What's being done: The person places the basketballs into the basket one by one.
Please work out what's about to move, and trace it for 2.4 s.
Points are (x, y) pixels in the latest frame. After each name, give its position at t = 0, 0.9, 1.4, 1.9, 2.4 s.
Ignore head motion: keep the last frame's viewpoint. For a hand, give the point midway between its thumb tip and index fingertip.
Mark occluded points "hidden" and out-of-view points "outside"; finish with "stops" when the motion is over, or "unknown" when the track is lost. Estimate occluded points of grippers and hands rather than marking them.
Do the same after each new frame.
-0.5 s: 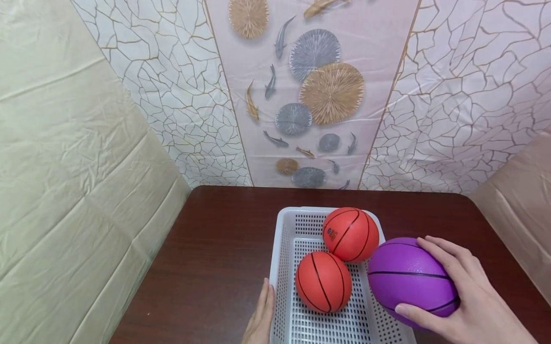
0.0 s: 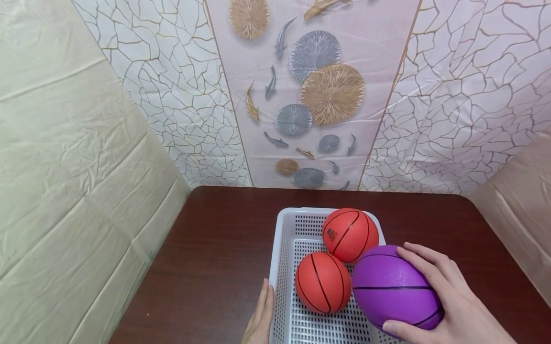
purple basketball: (398, 290) (381, 297) (374, 299) (371, 300) (371, 305)
right hand: (395, 287) (379, 297) (372, 300) stops

